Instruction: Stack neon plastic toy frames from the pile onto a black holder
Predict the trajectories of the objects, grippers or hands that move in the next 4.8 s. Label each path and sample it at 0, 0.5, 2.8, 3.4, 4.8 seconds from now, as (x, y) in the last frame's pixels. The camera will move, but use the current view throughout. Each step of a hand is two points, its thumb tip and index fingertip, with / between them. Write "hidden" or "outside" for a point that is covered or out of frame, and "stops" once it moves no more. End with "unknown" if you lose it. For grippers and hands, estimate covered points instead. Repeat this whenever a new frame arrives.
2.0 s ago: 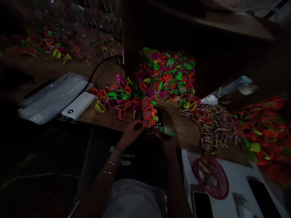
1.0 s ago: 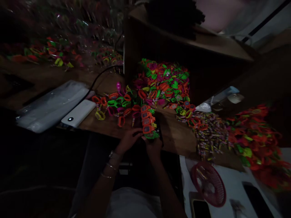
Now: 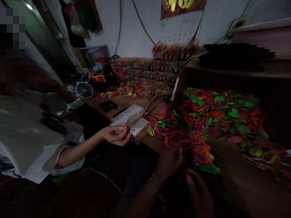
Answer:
magenta plastic toy frame: hidden (253, 201) (197, 163) (199, 164) hidden
green plastic toy frame: hidden hidden (245, 177) (216, 177) (218, 173)
left hand: (124, 128)/(124, 127) (181, 177)/(183, 177) (190, 171)/(190, 164) (190, 166)/(192, 163) (216, 179)/(223, 168)
right hand: (188, 177)/(186, 172) (214, 183)/(218, 182) (209, 164)/(211, 164) (199, 171)/(203, 173) (199, 171)/(198, 167)

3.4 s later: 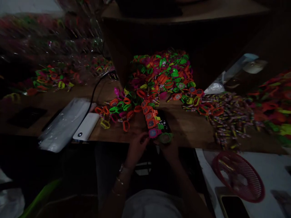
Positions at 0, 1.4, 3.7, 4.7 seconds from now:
black holder with stacked neon frames: (156, 122) (155, 121) (157, 115) (159, 116)
magenta plastic toy frame: (154, 133) hidden (164, 121) hidden
green plastic toy frame: (165, 138) (165, 135) (169, 125) (168, 127)
left hand: (148, 138)/(149, 134) (164, 141)/(167, 129) (152, 142)/(156, 138) (171, 134)/(169, 126)
right hand: (154, 140)/(159, 138) (155, 139)/(155, 134) (168, 101)/(171, 101) (180, 122)/(181, 122)

